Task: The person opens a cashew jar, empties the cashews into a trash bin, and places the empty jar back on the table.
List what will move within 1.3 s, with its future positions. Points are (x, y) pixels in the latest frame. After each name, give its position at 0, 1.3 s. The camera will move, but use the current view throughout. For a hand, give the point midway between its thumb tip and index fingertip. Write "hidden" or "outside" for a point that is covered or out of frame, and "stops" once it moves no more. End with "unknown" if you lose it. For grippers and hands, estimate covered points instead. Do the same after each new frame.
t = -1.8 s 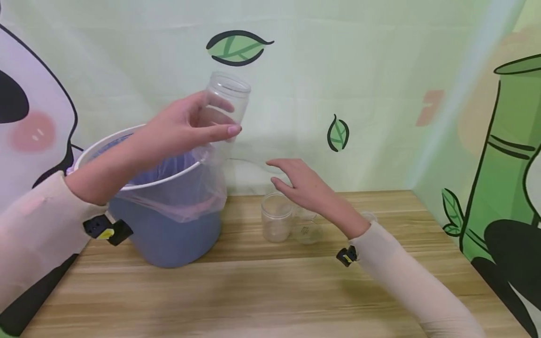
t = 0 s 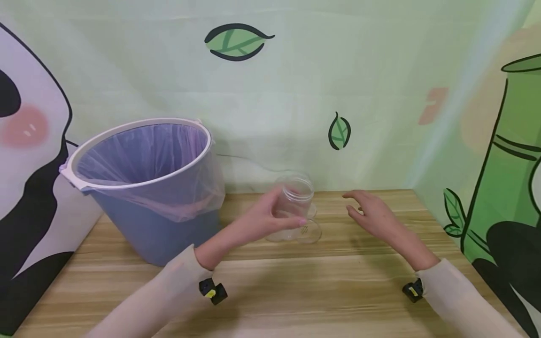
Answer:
clear plastic jar: (293, 208) (331, 216)
left hand: (299, 205) (326, 212)
right hand: (336, 198) (339, 225)

